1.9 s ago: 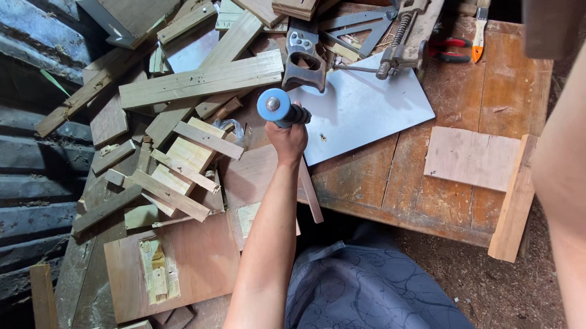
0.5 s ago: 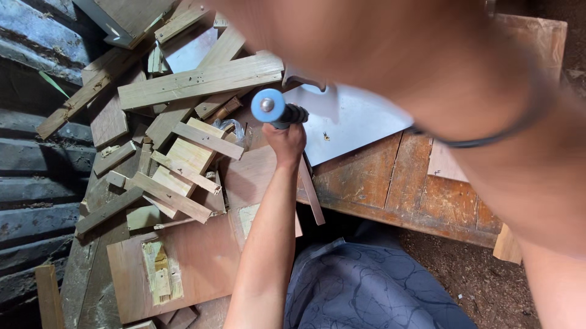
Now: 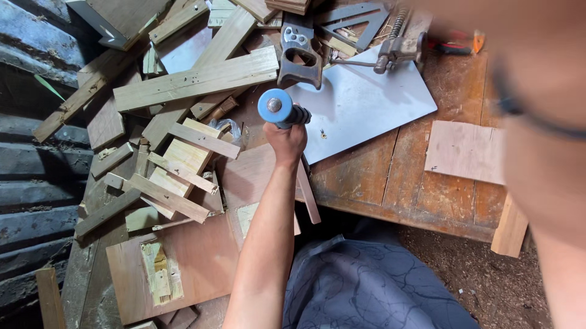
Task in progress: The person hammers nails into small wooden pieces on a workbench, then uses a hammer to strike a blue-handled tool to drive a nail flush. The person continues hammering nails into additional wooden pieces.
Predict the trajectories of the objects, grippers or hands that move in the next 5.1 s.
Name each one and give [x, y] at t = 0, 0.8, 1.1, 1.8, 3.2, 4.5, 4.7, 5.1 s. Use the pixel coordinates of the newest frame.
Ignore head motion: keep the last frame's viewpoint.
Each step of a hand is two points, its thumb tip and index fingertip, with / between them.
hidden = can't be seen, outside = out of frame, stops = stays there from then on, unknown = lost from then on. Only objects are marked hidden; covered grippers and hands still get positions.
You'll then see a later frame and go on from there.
claw hammer with wooden handle: hidden [383, 48] [323, 30] [370, 64] [475, 107] [421, 156] [425, 160] [428, 155]
chisel with blue-capped handle: [288, 112] [299, 119] [290, 116] [278, 135] [359, 126] [362, 91] stops
narrow reddish wooden strip with nail: [305, 185] [305, 185] [305, 185] [305, 185] [305, 185] [314, 139] [303, 147] [310, 150]
left hand: [298, 107]/[303, 116] [298, 111]/[298, 119] [295, 109]/[297, 121] [293, 111]/[296, 124] [354, 114]/[337, 111] [315, 110]/[323, 111] [309, 110]/[322, 115] [316, 111]/[327, 116]

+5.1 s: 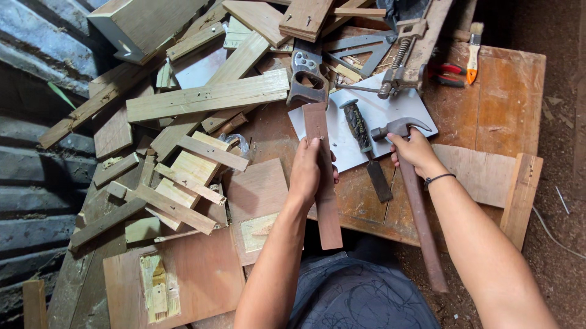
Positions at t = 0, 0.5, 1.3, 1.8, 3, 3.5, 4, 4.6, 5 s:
claw hammer with wooden handle: [411, 186] [410, 187] [464, 159] [487, 131] [520, 148] [473, 140] [483, 166] [504, 188] [491, 188]
narrow reddish wooden strip with nail: [323, 176] [339, 167] [378, 176] [385, 172] [426, 171] [452, 170] [418, 190] [464, 207] [439, 199]
left hand: [315, 140]/[324, 145] [328, 145]/[336, 139] [351, 137]/[365, 142] [351, 134]/[366, 134] [353, 112]/[373, 128] [353, 102]/[373, 123] [327, 105]/[360, 101] [380, 153]/[385, 102] [375, 143]/[374, 102]
right hand: [389, 135]/[395, 137] [390, 135]/[396, 138] [447, 100]/[443, 108] [457, 95]/[442, 102] [465, 110]/[461, 112] [445, 131]/[447, 126] [434, 155]/[435, 140] [486, 139]/[478, 141] [473, 137]/[463, 146]

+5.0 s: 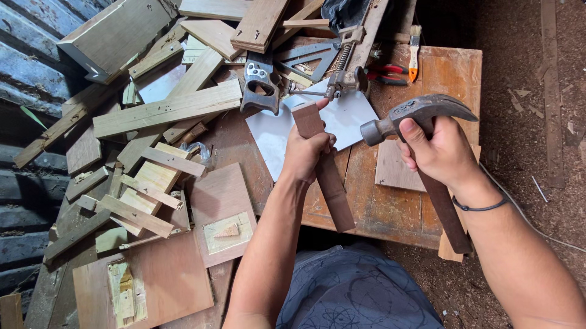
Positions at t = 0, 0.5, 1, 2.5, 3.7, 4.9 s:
claw hammer with wooden handle: [428, 169] [358, 166] [367, 158] [405, 155] [358, 134] [383, 121]
narrow reddish wooden strip with nail: [327, 169] [324, 173] [303, 139] [315, 115] [317, 144] [337, 130]
left hand: [329, 140]/[325, 102] [303, 116]/[320, 132] [285, 108]/[301, 113] [307, 106]/[316, 105] [318, 111]/[319, 113] [353, 100]/[348, 105]
right hand: [404, 123]/[403, 133] [327, 109]/[329, 119] [353, 100]/[340, 120] [382, 130]/[380, 114] [351, 150]/[333, 117] [380, 139]/[363, 108]

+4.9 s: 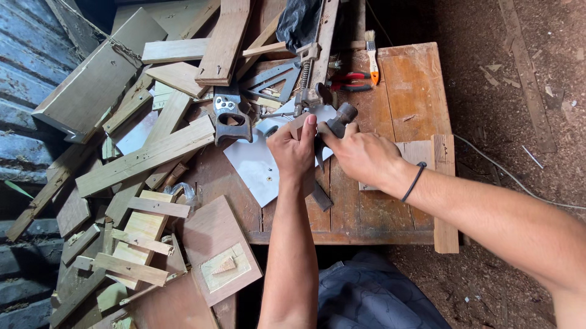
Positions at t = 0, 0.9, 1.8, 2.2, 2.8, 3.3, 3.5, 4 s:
claw hammer with wooden handle: [346, 128] [437, 173] [347, 134] [343, 132] [346, 141] [344, 174] [332, 169] [342, 177]
narrow reddish wooden strip with nail: [304, 146] [239, 135] [341, 194] [340, 185] [310, 176] [296, 165] [300, 163] [291, 184]
left hand: [312, 115]/[310, 120] [202, 95]/[232, 102] [322, 146]/[331, 136] [321, 136]/[328, 131] [290, 134]/[297, 125] [250, 121]/[278, 120] [256, 117]/[283, 123] [264, 141]/[278, 156]
right hand: [347, 146]/[325, 119] [357, 179]/[334, 166] [348, 140]/[341, 112] [349, 136]/[337, 104] [338, 146]/[329, 109] [318, 160]/[316, 132] [310, 155]/[309, 135] [310, 172]/[317, 163]

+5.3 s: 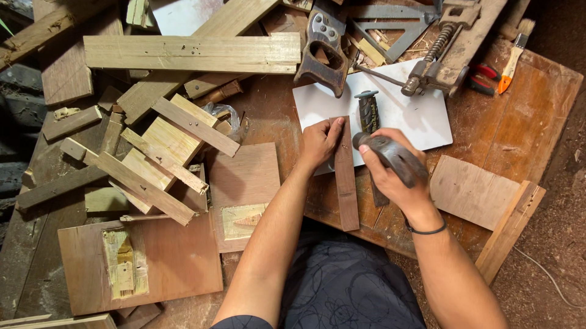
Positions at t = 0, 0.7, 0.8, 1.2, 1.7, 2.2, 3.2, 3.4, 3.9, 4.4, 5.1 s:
claw hammer with wooden handle: [399, 174] [401, 177] [381, 168] [372, 172] [401, 175] [377, 173] [373, 163] [377, 156] [388, 179] [433, 237] [490, 300]
narrow reddish wooden strip with nail: [345, 174] [347, 174] [347, 173] [347, 178] [346, 173] [346, 179] [353, 177] [353, 174] [358, 172] [337, 169] [427, 228]
left hand: [341, 121]/[336, 129] [339, 122]/[336, 128] [339, 122]/[335, 131] [338, 121]/[335, 128] [337, 122]/[333, 131] [335, 120]/[334, 124] [336, 120]/[333, 127] [336, 121]/[335, 128] [338, 123]/[336, 128] [320, 112]/[343, 124] [445, 162]/[453, 183]
right hand: [360, 151]/[368, 142] [354, 149]/[362, 140] [350, 151]/[359, 143] [350, 152]/[359, 143] [357, 145]/[366, 138] [344, 150]/[355, 142] [342, 148]/[354, 136] [344, 148]/[353, 139] [355, 165]/[364, 158] [413, 190]/[415, 184] [493, 248]/[497, 241]

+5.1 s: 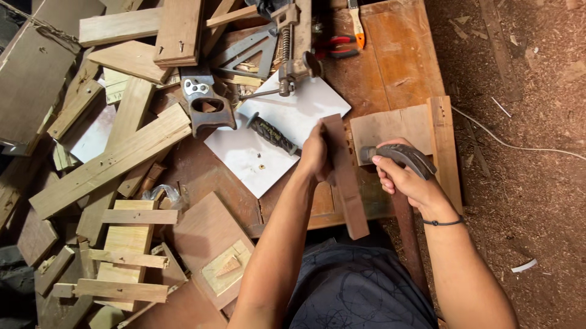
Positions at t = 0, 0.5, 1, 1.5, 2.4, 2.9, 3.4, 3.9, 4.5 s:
claw hammer with wooden handle: [403, 201] [477, 208] [494, 214] [471, 206] [419, 167] [421, 159] [410, 130] [410, 129] [410, 161]
narrow reddish wooden strip with nail: [345, 176] [347, 181] [355, 177] [365, 173] [368, 175] [367, 170] [364, 165] stops
left hand: [318, 120]/[339, 130] [352, 130]/[335, 137] [365, 130]/[344, 118] [366, 121]/[347, 116] [362, 124]/[350, 119] [364, 125]/[337, 114] [366, 138]/[341, 125] stops
right hand: [376, 160]/[379, 152] [452, 163]/[452, 158] [467, 176]/[466, 167] [441, 166]/[443, 159] [383, 126]/[387, 122] [382, 112]/[390, 103] [378, 114]/[385, 109] [368, 99]/[377, 97] [369, 115]/[374, 111]

